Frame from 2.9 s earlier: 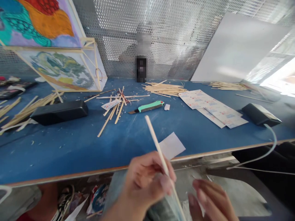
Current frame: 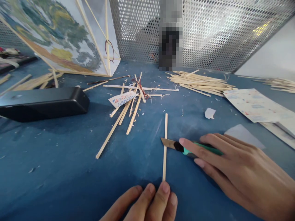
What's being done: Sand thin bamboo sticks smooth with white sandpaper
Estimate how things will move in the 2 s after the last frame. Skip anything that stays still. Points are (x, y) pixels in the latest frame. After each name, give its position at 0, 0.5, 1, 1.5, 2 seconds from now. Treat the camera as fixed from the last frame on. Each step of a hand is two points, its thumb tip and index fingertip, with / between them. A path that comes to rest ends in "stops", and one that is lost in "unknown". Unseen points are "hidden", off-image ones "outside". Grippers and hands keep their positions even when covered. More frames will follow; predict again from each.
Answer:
thin bamboo stick: hidden hidden (164, 178) (165, 193) (166, 206)
green utility knife: (198, 149) (196, 159) (194, 158) (205, 153) (206, 159)
right hand: (202, 162)/(181, 144) (200, 168)/(179, 149) (192, 164)/(174, 145) (182, 159)/(177, 150) (174, 163)/(176, 162)

